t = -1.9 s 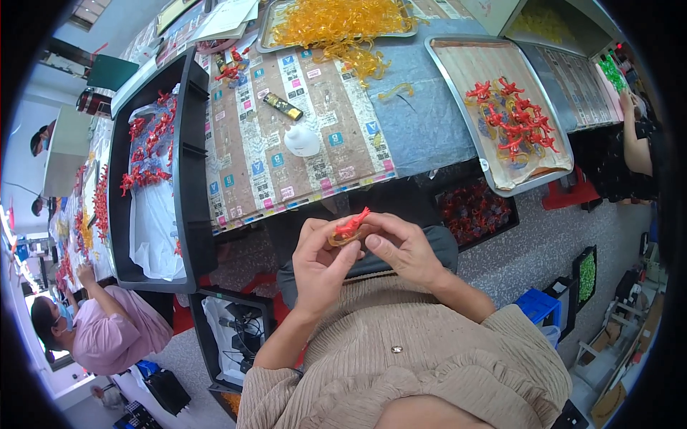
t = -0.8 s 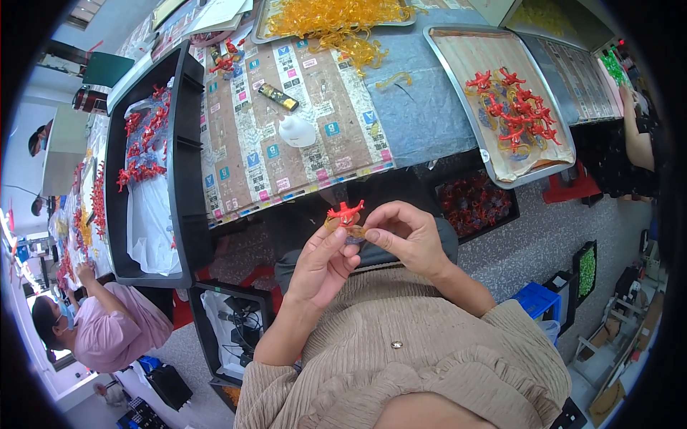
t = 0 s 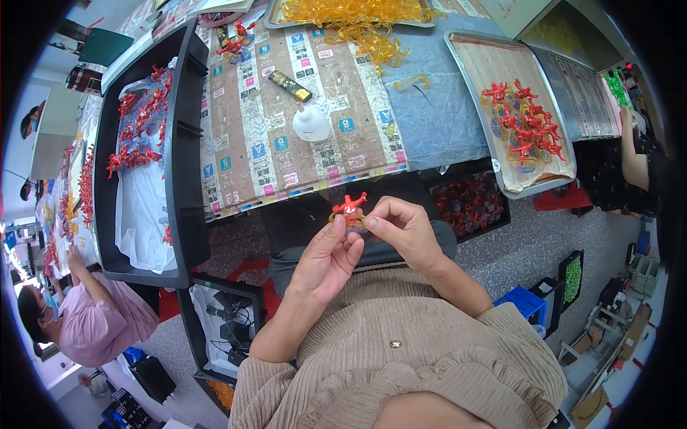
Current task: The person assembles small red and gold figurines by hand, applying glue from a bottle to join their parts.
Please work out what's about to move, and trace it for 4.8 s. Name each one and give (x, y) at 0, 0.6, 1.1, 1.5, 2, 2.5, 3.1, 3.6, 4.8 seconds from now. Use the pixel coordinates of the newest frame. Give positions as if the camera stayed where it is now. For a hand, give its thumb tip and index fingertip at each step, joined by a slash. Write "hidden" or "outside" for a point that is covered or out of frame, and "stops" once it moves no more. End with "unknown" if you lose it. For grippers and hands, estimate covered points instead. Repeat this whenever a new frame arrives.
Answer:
red figurine with gold ribbon: (349, 211) (344, 211) (349, 209) (359, 203) (352, 202) (491, 157) (515, 165) (503, 170) (503, 170)
left hand: (334, 219)/(352, 211) (351, 229)/(349, 205) (358, 223)/(357, 203) (364, 218)/(366, 200) (358, 218)/(361, 203) (365, 233)/(365, 199) (259, 267)/(260, 239) (143, 216)/(137, 198) (179, 230)/(164, 220)
right hand: (368, 223)/(369, 227) (366, 225)/(361, 215) (370, 220)/(366, 209) (377, 220)/(374, 207) (370, 221)/(366, 209) (492, 176)/(499, 166) (522, 184)/(530, 172) (431, 212)/(432, 201) (358, 238)/(348, 221)

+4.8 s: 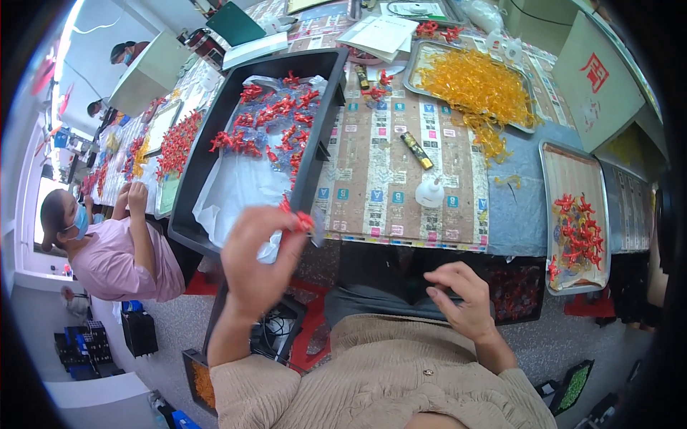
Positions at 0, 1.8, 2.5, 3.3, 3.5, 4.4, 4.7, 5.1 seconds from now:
red figurine on clear bluish base: (306, 223) (391, 246) (410, 247) (409, 246) (407, 245) (414, 248) stops
white glue bottle: (430, 193) (471, 231) (484, 274) (478, 272) (477, 273) stops
left hand: (295, 235)/(291, 222) (403, 264)/(400, 237) (417, 268)/(414, 244) (417, 269)/(414, 246) (415, 269)/(412, 245) (420, 273)/(416, 254) stops
right hand: (431, 293)/(430, 277) (460, 238)/(471, 208) (463, 287)/(487, 263) (458, 285)/(480, 261) (458, 285)/(480, 261) (455, 295)/(477, 265) stops

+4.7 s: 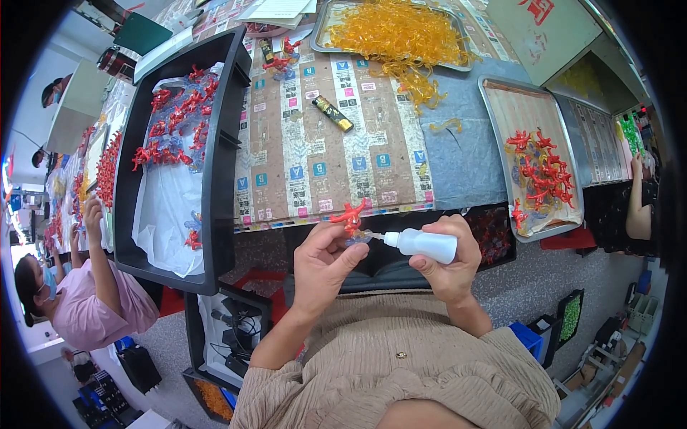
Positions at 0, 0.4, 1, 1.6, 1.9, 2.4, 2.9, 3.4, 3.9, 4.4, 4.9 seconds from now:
red figurine on clear bluish base: (352, 221) (355, 222) (358, 217) (354, 216) (326, 217) (324, 219) (335, 223) (349, 220) (366, 226) (372, 229) (377, 233)
white glue bottle: (425, 246) (423, 243) (431, 248) (434, 244) (407, 191) (367, 160) stops
translucent gold ribbon piece: (445, 125) (445, 125) (445, 125) (445, 125) (445, 125) (445, 125) (441, 120) (425, 186) (391, 220) (376, 237) (374, 244)
left hand: (365, 247)/(358, 227) (367, 248)/(360, 228) (358, 243)/(351, 217) (351, 241)/(347, 215) (333, 241)/(322, 215) (331, 242)/(327, 214) (341, 249)/(338, 221) (355, 246)/(353, 218) (370, 252)/(368, 224) (377, 258)/(374, 229) (383, 262)/(381, 235)
right hand: (405, 264)/(426, 229) (404, 263)/(425, 227) (407, 263)/(434, 233) (408, 259)/(435, 230) (392, 201)/(409, 177) (397, 171)/(402, 145) (439, 122)/(445, 132) (423, 187)/(420, 187) (395, 239)/(391, 220) (398, 244)/(393, 227) (402, 252)/(396, 241)

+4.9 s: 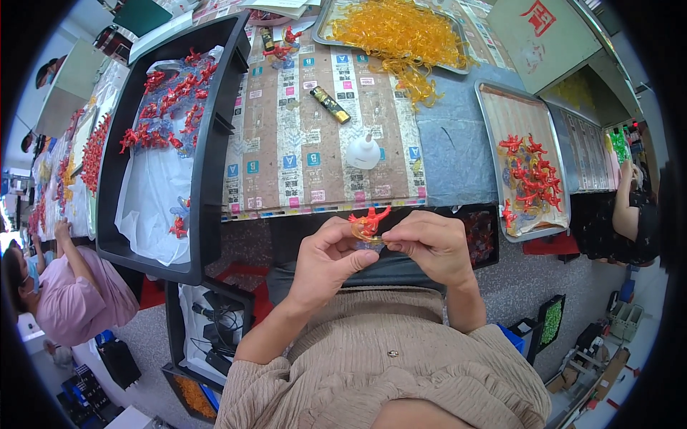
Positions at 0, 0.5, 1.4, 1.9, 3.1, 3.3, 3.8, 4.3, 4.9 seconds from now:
red figurine on clear bluish base: (369, 226) (372, 231) (375, 237) (373, 237) (380, 240) (380, 240) (377, 236) (388, 230) (395, 234)
translucent gold ribbon piece: (366, 237) (365, 247) (367, 248) (365, 248) (370, 250) (369, 250) (366, 244) (389, 242) (395, 247)
left hand: (374, 255)/(372, 228) (375, 258)/(375, 235) (380, 263)/(379, 240) (377, 264)/(377, 240) (382, 265)/(382, 244) (383, 267)/(383, 243) (380, 252)/(379, 231) (382, 254)/(383, 224) (385, 256)/(388, 229)
right hand: (393, 246)/(388, 234) (391, 247)/(387, 234) (391, 249)/(395, 241) (386, 254)/(392, 245) (391, 251)/(395, 246) (390, 252)/(393, 245) (384, 251)/(389, 244) (383, 251)/(394, 245) (389, 253)/(402, 254)

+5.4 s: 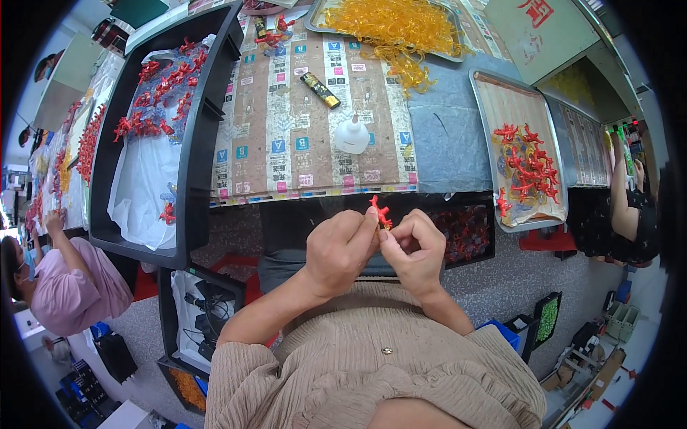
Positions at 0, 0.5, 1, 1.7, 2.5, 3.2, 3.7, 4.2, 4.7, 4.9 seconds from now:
red figurine on clear bluish base: (380, 214) (384, 230) (386, 230) (388, 229) (388, 228) (369, 210) (376, 211) (384, 210) (376, 210) (378, 214)
translucent gold ribbon piece: (384, 226) (380, 247) (381, 247) (380, 246) (378, 246) (354, 222) (356, 220) (367, 218) (361, 220) (362, 225)
left hand: (376, 236)/(375, 213) (375, 248)/(377, 226) (382, 250)/(379, 229) (377, 245)/(379, 223) (375, 248)/(378, 225) (365, 230)/(363, 208) (361, 222)/(370, 214) (354, 212)/(369, 213) (371, 227)/(371, 207) (375, 234)/(373, 209)
right hand: (381, 235)/(392, 240) (374, 260)/(363, 218) (375, 255)/(365, 218) (377, 254)/(365, 216) (374, 255)/(363, 216) (385, 228)/(381, 211) (386, 229)/(384, 228) (390, 222)/(386, 225) (390, 224)/(385, 218) (389, 227)/(384, 217)

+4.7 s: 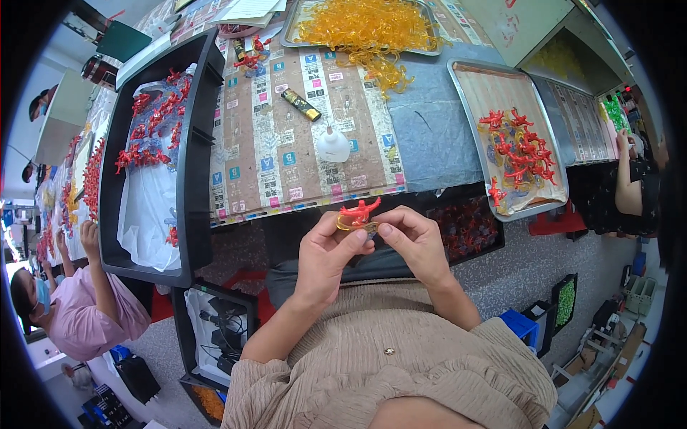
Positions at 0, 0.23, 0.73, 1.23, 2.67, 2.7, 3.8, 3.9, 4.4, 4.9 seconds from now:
red figurine on clear bluish base: (359, 216) (360, 219) (370, 226) (379, 227) (518, 181) (522, 178) (551, 174) stops
translucent gold ribbon piece: (352, 226) (353, 231) (363, 240) (376, 242) hidden hidden hidden hidden hidden hidden
red figurine on clear bluish base: (172, 235) (172, 235) (172, 235) (172, 235) (172, 235) (172, 235) (172, 235) (169, 229) (166, 239) (122, 243)
left hand: (362, 232)/(360, 212) (367, 238)/(362, 214) (372, 239)/(363, 216) (371, 248)/(369, 224) (287, 236)/(278, 204) (279, 235)/(270, 203) (167, 227)/(167, 216) (165, 228)/(170, 217) (174, 243)/(183, 228) (137, 241)/(129, 234)
right hand: (382, 227)/(376, 221) (381, 230)/(375, 221) (369, 251)/(368, 216) (368, 250)/(363, 218) (514, 183)/(525, 173) (516, 180)/(527, 169) (440, 219)/(439, 203) (425, 226)/(424, 210) (395, 241)/(390, 223) (385, 195)/(385, 169)

